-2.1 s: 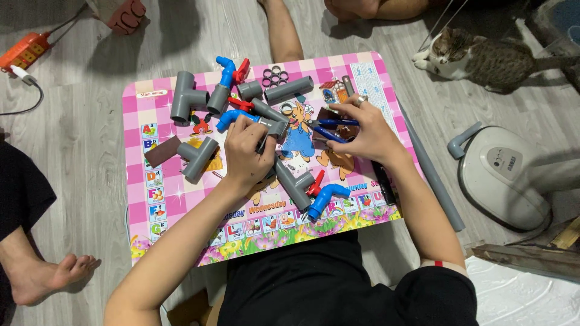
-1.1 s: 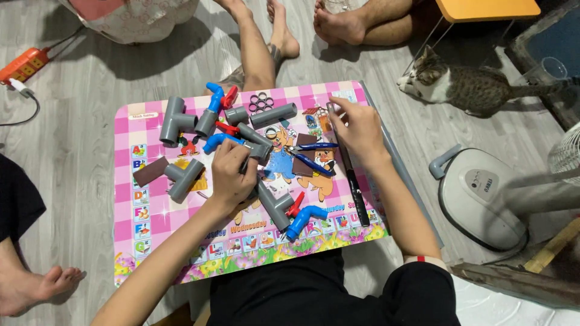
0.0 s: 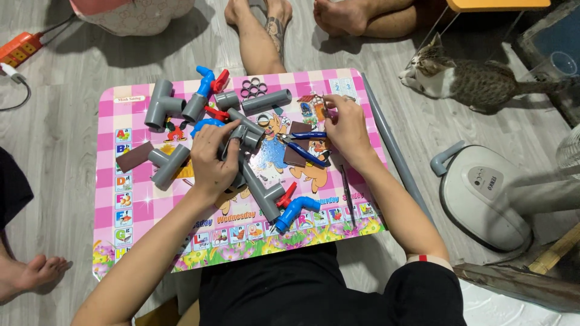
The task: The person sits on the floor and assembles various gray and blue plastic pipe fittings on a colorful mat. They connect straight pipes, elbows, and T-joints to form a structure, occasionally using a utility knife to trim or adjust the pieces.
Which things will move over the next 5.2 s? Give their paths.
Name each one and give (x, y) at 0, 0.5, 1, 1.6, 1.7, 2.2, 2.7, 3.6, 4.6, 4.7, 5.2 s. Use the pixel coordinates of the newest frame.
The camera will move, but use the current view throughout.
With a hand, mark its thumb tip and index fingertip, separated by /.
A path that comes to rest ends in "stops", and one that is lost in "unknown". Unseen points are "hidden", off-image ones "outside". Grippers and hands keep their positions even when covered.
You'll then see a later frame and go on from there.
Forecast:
metal file with black handle: (342, 169) (284, 153) (259, 173) (274, 169) (280, 165) (276, 166) (279, 168) (272, 173) (270, 174) (267, 170) (270, 174)
gray plastic pipe fitting: (237, 140) (236, 144) (239, 153) (242, 151) (240, 146) (241, 146) (241, 146) (240, 152) (241, 155) (240, 149) (242, 155)
left hand: (236, 135)/(240, 121) (231, 143)/(238, 128) (238, 151)/(242, 150) (239, 149)/(242, 148) (235, 147)/(238, 147) (238, 145)/(241, 144) (238, 148)/(244, 145) (237, 153)/(244, 151) (238, 157)/(242, 148) (236, 156)/(239, 147) (238, 156)/(244, 152)
right hand: (328, 119)/(322, 100) (292, 144)/(277, 130) (263, 166)/(249, 161) (271, 162)/(256, 157) (275, 156)/(261, 151) (270, 163)/(257, 158) (269, 163)/(258, 158) (268, 167)/(254, 161) (270, 169)/(257, 167) stops

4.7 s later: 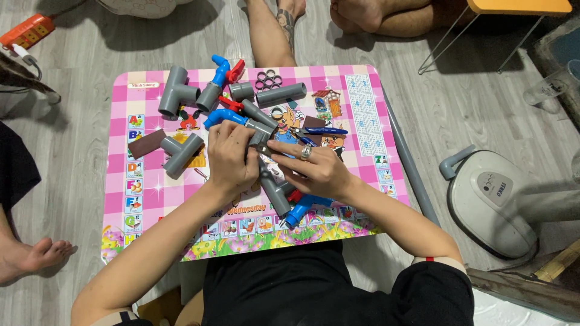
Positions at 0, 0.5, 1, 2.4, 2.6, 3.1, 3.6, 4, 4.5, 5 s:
metal file with black handle: (292, 160) (295, 165) (297, 165) (396, 118) (393, 116) (392, 126) (337, 169) (303, 163) (324, 160) (324, 158)
left hand: (251, 147)/(255, 138) (253, 148)/(259, 143) (256, 148)/(260, 143) (249, 140)/(249, 137) (249, 141)/(251, 137) (248, 142)/(255, 128) (257, 140)/(266, 123) (258, 144)/(268, 125) (258, 150)/(271, 130) (265, 149)/(270, 128)
right hand: (283, 163)/(272, 161) (284, 163)/(273, 161) (285, 156)/(272, 154) (383, 50)/(383, 33) (379, 52)/(379, 37) (378, 60)/(376, 46) (303, 143)/(291, 131) (289, 149)/(276, 147) (289, 153)/(277, 149) (285, 154)/(274, 149)

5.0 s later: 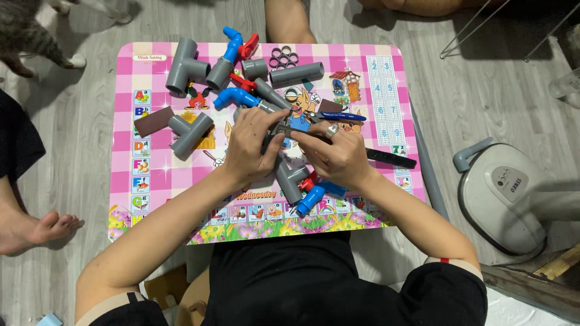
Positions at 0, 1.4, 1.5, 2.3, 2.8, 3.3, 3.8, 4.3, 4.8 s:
metal file with black handle: (344, 147) (345, 149) (345, 151) (341, 147) (319, 129) (316, 124) stops
gray plastic pipe fitting: (275, 132) (277, 143) (277, 148) (276, 146) (247, 123) (242, 118) (242, 118) (237, 109) (240, 113)
left hand: (283, 134)/(289, 112) (286, 154)/(291, 128) (286, 161)/(293, 133) (286, 155)/(295, 134) (251, 129)/(263, 109) (249, 116)/(260, 101) (252, 114)/(262, 99) (241, 106)/(255, 93) (243, 111)/(250, 97)
right hand: (302, 140)/(292, 135) (313, 151)/(294, 147) (313, 156)/(294, 151) (306, 151)/(295, 140) (323, 137)/(339, 126) (316, 132)/(328, 127) (320, 128)/(322, 117) (311, 129)/(312, 118) (318, 130)/(313, 112)

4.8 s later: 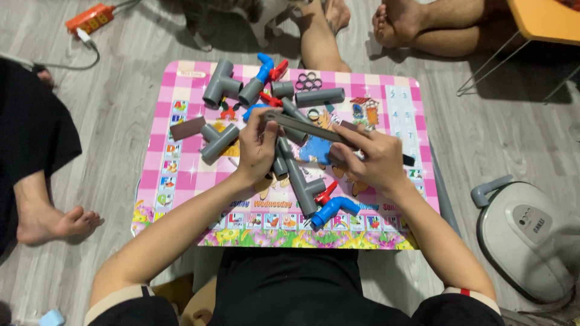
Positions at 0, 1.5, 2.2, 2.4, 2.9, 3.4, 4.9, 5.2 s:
left hand: (272, 121)/(278, 110) (285, 123)/(288, 115) (283, 123)/(283, 129) (284, 129)/(291, 121) (283, 124)/(280, 132) (285, 124)/(292, 124) (281, 123)/(279, 136) (284, 129)/(287, 135)

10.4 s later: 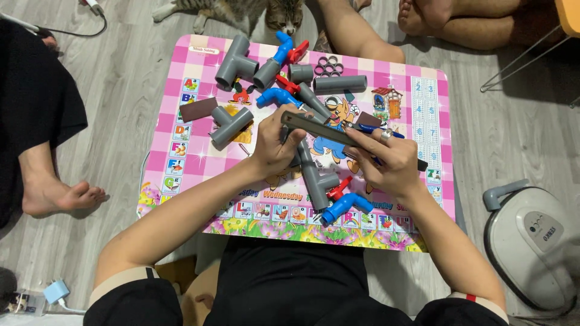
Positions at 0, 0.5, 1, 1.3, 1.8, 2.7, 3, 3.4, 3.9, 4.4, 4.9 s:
metal file with black handle: (353, 142) (365, 123) (357, 143) (358, 144) (356, 148) (358, 145) (357, 144) (357, 142) (353, 144) (363, 132) (366, 129)
gray plastic pipe fitting: (285, 129) (291, 119) (288, 125) (289, 129) (288, 134) (291, 134) (291, 134) (293, 131) (294, 132) (295, 137) (303, 144)
left hand: (303, 128)/(309, 120) (304, 121)/(295, 122) (302, 123)/(303, 122) (305, 127)/(310, 121) (304, 132)/(306, 130) (308, 134)/(309, 132) (307, 133)/(312, 131) (309, 130)/(309, 132) (311, 129)/(313, 134) (319, 132)/(307, 132) (329, 145)/(322, 136)
right hand: (351, 145)/(346, 131) (363, 131)/(364, 115) (355, 148)/(349, 133) (355, 149)/(349, 134) (354, 152)/(348, 137) (355, 151)/(350, 133) (356, 151)/(350, 134) (356, 148)/(350, 130) (355, 151)/(348, 135) (361, 140)/(359, 121) (363, 136)/(363, 118)

